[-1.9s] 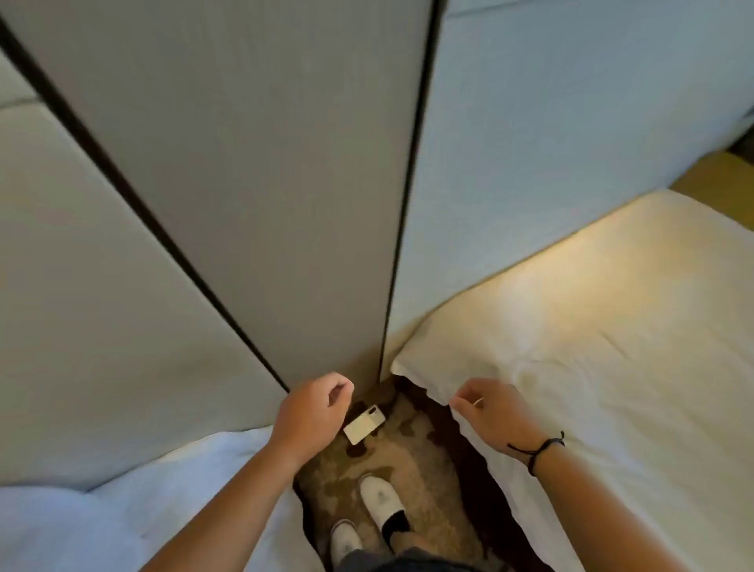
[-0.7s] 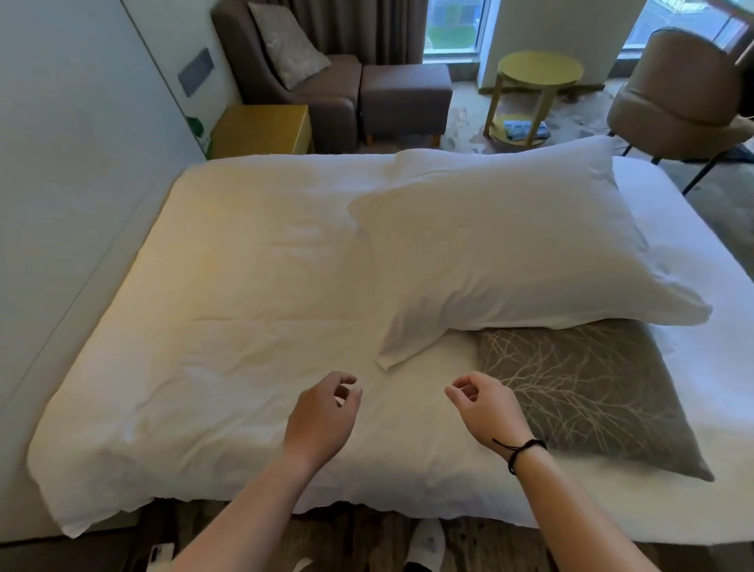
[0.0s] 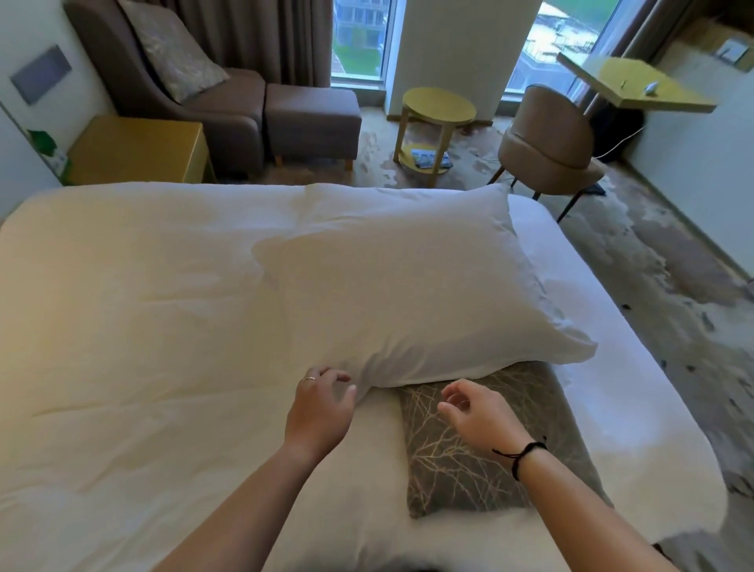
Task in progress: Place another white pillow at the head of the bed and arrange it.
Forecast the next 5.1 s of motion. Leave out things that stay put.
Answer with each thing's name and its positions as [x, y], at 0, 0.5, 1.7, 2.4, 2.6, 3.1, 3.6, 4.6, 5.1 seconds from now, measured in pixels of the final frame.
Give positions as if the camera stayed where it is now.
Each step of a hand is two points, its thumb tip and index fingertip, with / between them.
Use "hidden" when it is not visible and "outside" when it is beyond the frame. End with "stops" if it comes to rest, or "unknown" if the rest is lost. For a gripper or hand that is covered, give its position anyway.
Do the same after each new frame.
large white pillow: [418, 289] [418, 289] [425, 310] [443, 319] [440, 332] [425, 351] [422, 359] [194, 394] [159, 431]
left hand: [351, 388]/[350, 381] [389, 291]/[375, 275] [404, 305]/[400, 313] [413, 271]/[410, 245] [424, 241]/[413, 232] [418, 316]/[375, 305] [388, 337]/[381, 340] outside outside
right hand: [439, 403]/[441, 395] [434, 263]/[439, 239] [415, 240]/[418, 216] [495, 253]/[500, 268] [541, 300]/[544, 313] [477, 301]/[467, 283] [491, 309]/[492, 314] [165, 320]/[175, 343] [60, 414]/[74, 358]

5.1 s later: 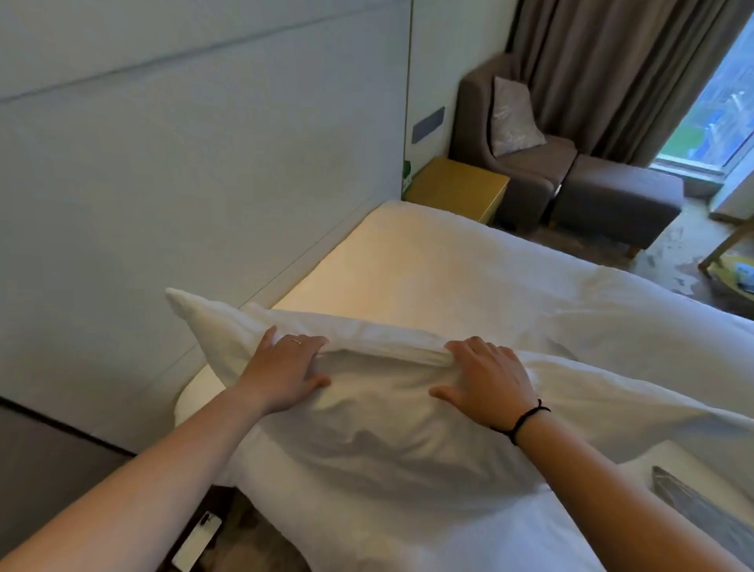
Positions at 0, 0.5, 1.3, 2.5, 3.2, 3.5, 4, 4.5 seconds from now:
large white pillow: [401, 413] [407, 403] [353, 297] [328, 265] [302, 258] stops
smaller white pillow: [666, 342] [666, 342] [666, 342] [666, 342] [666, 342] [666, 342] [679, 349] [668, 376]
left hand: [330, 377]/[326, 339] [300, 330]/[304, 313] [250, 204]/[234, 221] [241, 239]/[231, 219] [449, 350]/[450, 339] [485, 363]/[482, 344] [479, 373]/[476, 352] [481, 368]/[478, 350]
right hand: [432, 386]/[446, 348] [463, 339]/[453, 348] [382, 164]/[380, 174] [281, 270]/[312, 255] [514, 399]/[530, 388] [535, 389]/[551, 368] [567, 334]/[579, 327] [544, 359]/[549, 368]

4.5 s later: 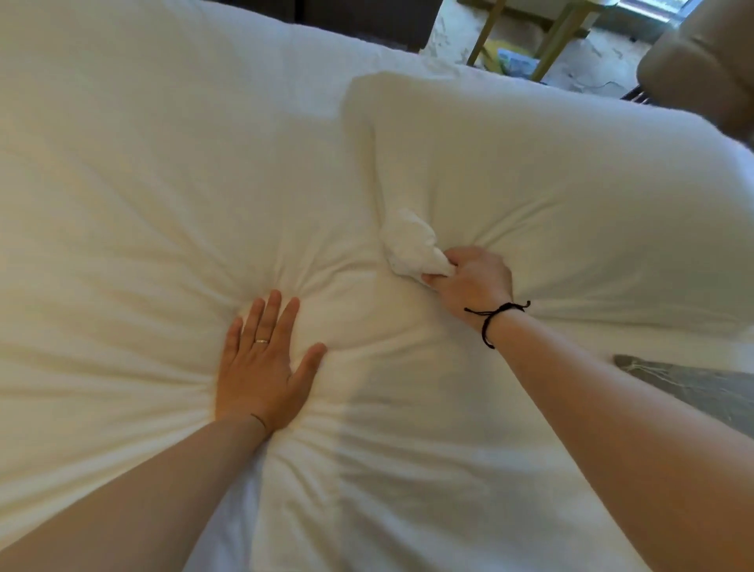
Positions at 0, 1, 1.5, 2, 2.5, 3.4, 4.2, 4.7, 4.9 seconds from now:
smaller white pillow: [565, 206] [431, 377] [497, 473] [567, 518] [582, 533] outside outside outside outside
left hand: [316, 344]/[293, 300] [200, 312]/[166, 303] outside/[250, 567] unknown
right hand: [427, 269]/[442, 283] [325, 345]/[345, 283] [441, 441]/[441, 351] outside/[478, 548] outside unknown

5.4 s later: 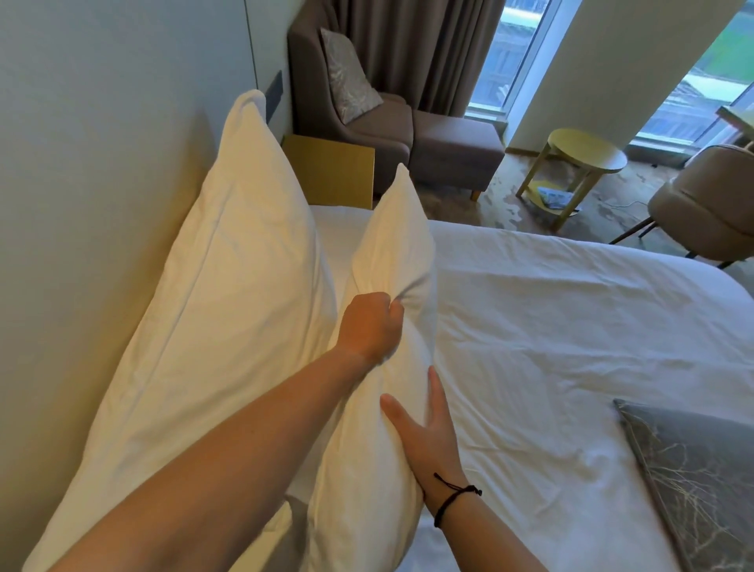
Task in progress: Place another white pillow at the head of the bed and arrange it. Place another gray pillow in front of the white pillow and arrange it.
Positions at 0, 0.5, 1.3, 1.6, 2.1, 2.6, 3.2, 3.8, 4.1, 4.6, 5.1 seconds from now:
smaller white pillow: [383, 372] [364, 351] [356, 343] [356, 341] [313, 358] stops
gray branch-patterned pillow: [695, 484] [695, 484] [695, 484] [695, 484] [695, 484] [695, 484] [736, 522] [614, 469] [610, 491] [599, 451] [424, 327]
left hand: [391, 299]/[383, 323] [355, 353]/[330, 354] [314, 430]/[304, 455] [325, 459]/[296, 437] [518, 491]/[509, 479] [667, 535]/[651, 517] [674, 526]/[668, 525] outside/[690, 453] [724, 563]/[693, 516] [672, 482]/[660, 534] [432, 425]/[405, 401]
right hand: [385, 395]/[434, 362] [323, 444]/[363, 395] [331, 430]/[369, 395] [344, 475]/[375, 426] [538, 493]/[543, 464] outside/[734, 553] [752, 562]/[725, 529] [751, 525]/[703, 467] [727, 495]/[672, 405] [716, 379]/[727, 396] [435, 389]/[434, 341]

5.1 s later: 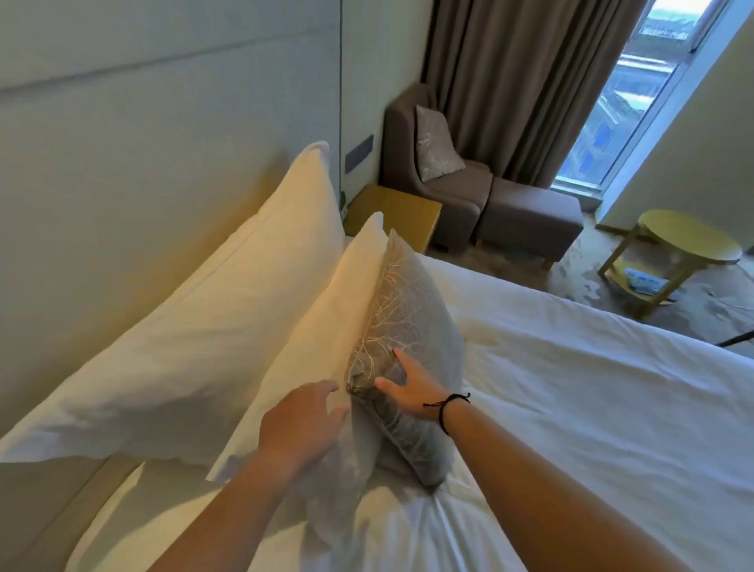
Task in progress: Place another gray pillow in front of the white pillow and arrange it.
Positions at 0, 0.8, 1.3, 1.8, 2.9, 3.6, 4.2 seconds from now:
large white pillow: [218, 330] [218, 330] [231, 312] [238, 307] [223, 314] [219, 322] [261, 288]
smaller white pillow: [318, 366] [336, 361] [334, 341] stops
left hand: [348, 398]/[340, 379] [241, 442]/[229, 447] [76, 417]/[61, 394] [120, 364]/[94, 386] [103, 317]/[66, 342] [113, 322]/[105, 311] [240, 220]/[253, 220]
right hand: [372, 380]/[394, 347] [325, 371]/[354, 344] [228, 398]/[237, 369] [193, 347]/[243, 334] [155, 343]/[215, 325] [208, 303]/[246, 287] [279, 244]/[306, 237]

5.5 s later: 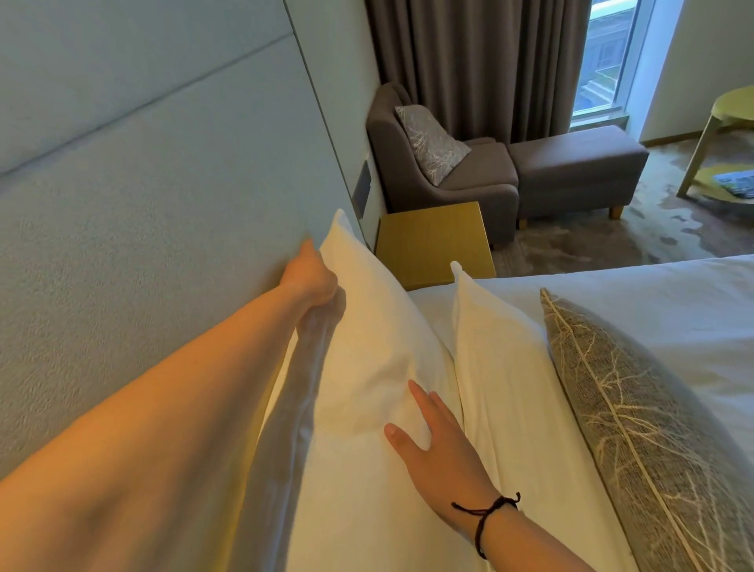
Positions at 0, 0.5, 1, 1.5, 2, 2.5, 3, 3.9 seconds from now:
large white pillow: [359, 413] [348, 488] outside outside stops
smaller white pillow: [524, 425] [524, 425] [524, 425] [536, 516] [549, 507] [533, 548] [494, 550] [514, 532]
left hand: [324, 270]/[307, 241] [268, 503]/[275, 458] outside/[236, 538] outside outside outside outside outside
right hand: [388, 426]/[413, 376] [368, 546]/[410, 478] outside [526, 569]/[501, 547] [534, 522]/[540, 534] outside outside outside

